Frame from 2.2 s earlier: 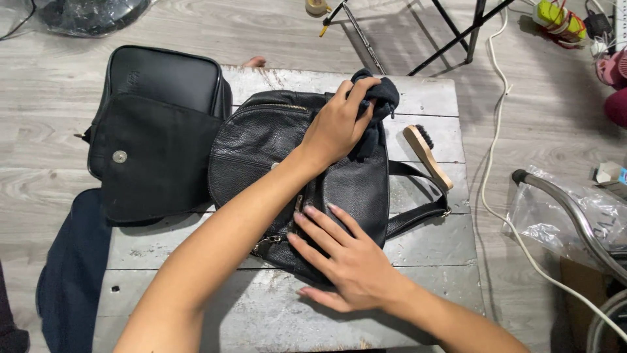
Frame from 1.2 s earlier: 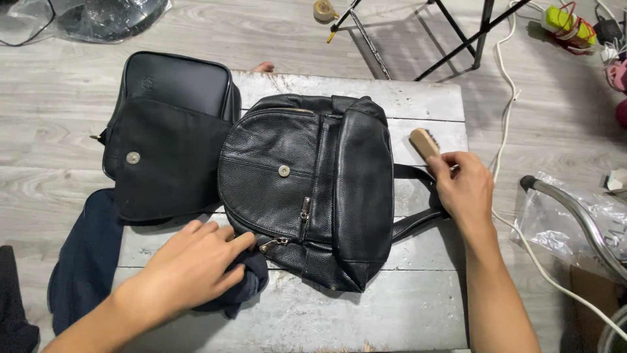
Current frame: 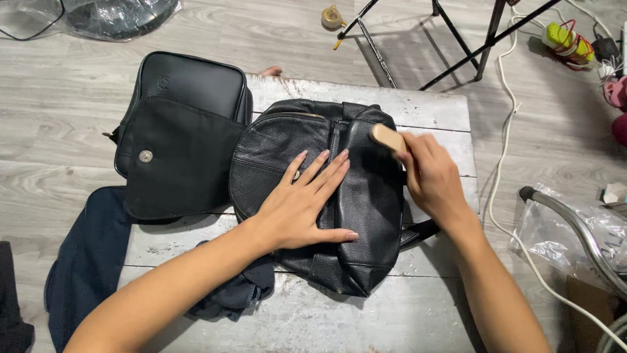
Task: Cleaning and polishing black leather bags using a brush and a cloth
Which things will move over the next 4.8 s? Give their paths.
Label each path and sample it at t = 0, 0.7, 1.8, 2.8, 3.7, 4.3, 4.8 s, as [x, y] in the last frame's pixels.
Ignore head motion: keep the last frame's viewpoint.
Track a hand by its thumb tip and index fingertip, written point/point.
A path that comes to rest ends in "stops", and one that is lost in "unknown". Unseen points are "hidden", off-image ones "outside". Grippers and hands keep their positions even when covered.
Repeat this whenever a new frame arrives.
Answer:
wooden brush: [400, 146] [375, 148] [379, 200] [384, 168] [376, 207] [377, 185] [380, 194]
left hand: [354, 238]/[348, 163] [355, 238]/[344, 163] [354, 238]/[344, 159] [354, 239]/[342, 159] [354, 238]/[344, 160] [354, 240]/[344, 160] [339, 194]/[345, 160]
right hand: [396, 152]/[398, 131] [379, 155]/[373, 133] [382, 207]/[371, 189] [387, 179]/[382, 158] [382, 214]/[369, 199] [381, 194]/[373, 174] [384, 202]/[372, 187]

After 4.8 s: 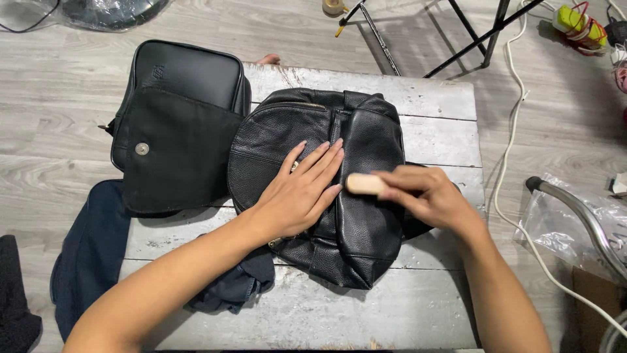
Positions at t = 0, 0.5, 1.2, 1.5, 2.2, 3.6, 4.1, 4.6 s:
wooden brush: [379, 186] [391, 179] [421, 140] [440, 133] [434, 126] [386, 185] [375, 254] [385, 251]
black leather backpack: [321, 185] [321, 185] [321, 184] [321, 185] [323, 183] [326, 169] stops
left hand: [336, 188]/[343, 152] [344, 201]/[345, 155] [340, 263]/[381, 253] [300, 277]/[380, 255] [346, 259]/[381, 257] [342, 203]/[355, 174] stops
right hand: [384, 195]/[371, 180] [398, 191]/[392, 173] [419, 145]/[423, 123] [414, 136]/[428, 141] [393, 141]/[414, 147] [387, 196]/[384, 162] [381, 258]/[370, 241] [390, 257]/[379, 238]

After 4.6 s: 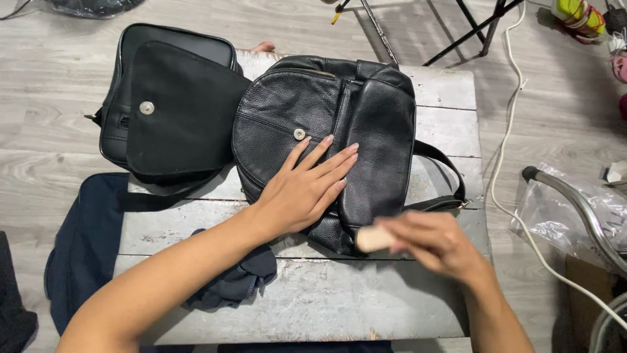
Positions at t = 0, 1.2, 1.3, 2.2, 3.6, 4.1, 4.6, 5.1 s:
wooden brush: [388, 237] [402, 206] [404, 205] [394, 256] [387, 222] [414, 186] [392, 205] [415, 173]
right hand: [393, 244]/[381, 225] [405, 216]/[402, 197] [404, 216]/[407, 199] [392, 272]/[389, 254] [384, 233]/[384, 218] [411, 196]/[417, 186] [387, 217]/[389, 205] [411, 183]/[418, 175]

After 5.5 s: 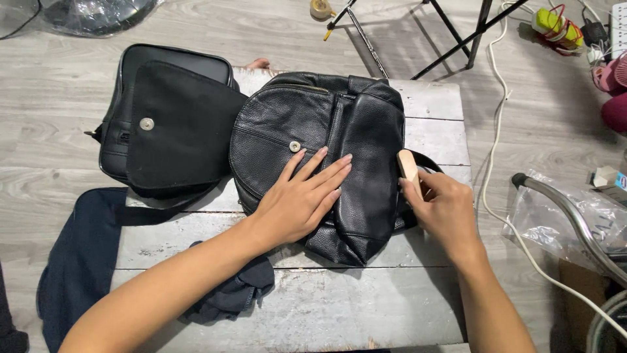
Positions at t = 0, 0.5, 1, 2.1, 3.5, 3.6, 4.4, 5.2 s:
wooden brush: [410, 176] [381, 200] [410, 169] [404, 166] [404, 167] [377, 191] [390, 180] [410, 163]
right hand: [405, 183]/[416, 174] [376, 210]/[379, 196] [405, 175]/[412, 168] [399, 174]/[405, 165] [401, 172]/[402, 167] [378, 194]/[377, 185] [383, 189]/[387, 182] [400, 174]/[407, 165]

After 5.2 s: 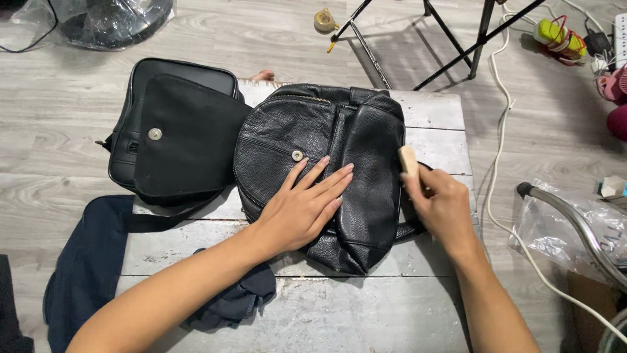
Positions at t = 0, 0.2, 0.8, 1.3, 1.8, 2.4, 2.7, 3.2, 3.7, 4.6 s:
wooden brush: [411, 171] [384, 191] [408, 153] [412, 145] [405, 143] [410, 143] [412, 142] [390, 135] [382, 128] [406, 114]
right hand: [401, 182]/[408, 172] [381, 198]/[383, 189] [398, 158]/[408, 152] [406, 146]/[412, 140] [400, 146]/[407, 135] [403, 142]/[411, 131] [407, 141]/[415, 130] [383, 139]/[390, 124] [376, 135]/[384, 137] [394, 119]/[406, 132]

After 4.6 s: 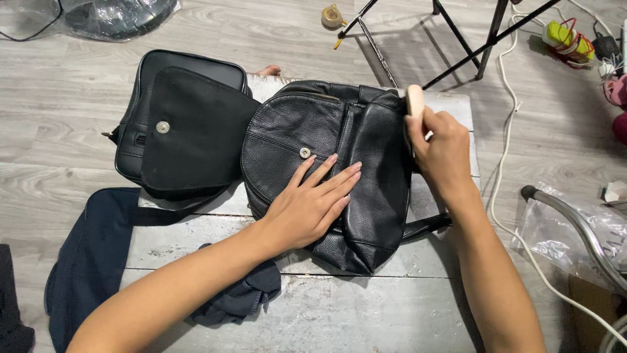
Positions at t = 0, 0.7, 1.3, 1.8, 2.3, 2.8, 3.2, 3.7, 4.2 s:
wooden brush: [415, 114] [419, 118] [424, 105] [426, 106] [423, 103] [417, 105] [416, 111] [373, 162] [380, 215]
left hand: [345, 201]/[360, 173] [346, 199]/[361, 172] [346, 199]/[361, 171] [345, 203]/[356, 172] [346, 202]/[358, 172] [346, 203]/[357, 172] [346, 200]/[361, 172] [347, 199]/[360, 174] [339, 196]/[346, 184]
right hand: [403, 119]/[415, 132] [413, 120]/[416, 117] [414, 99]/[422, 116] [420, 99]/[416, 106] [421, 96]/[412, 99] [416, 100]/[408, 103] [411, 113]/[411, 128] [379, 170]/[377, 152] [388, 222]/[376, 206]

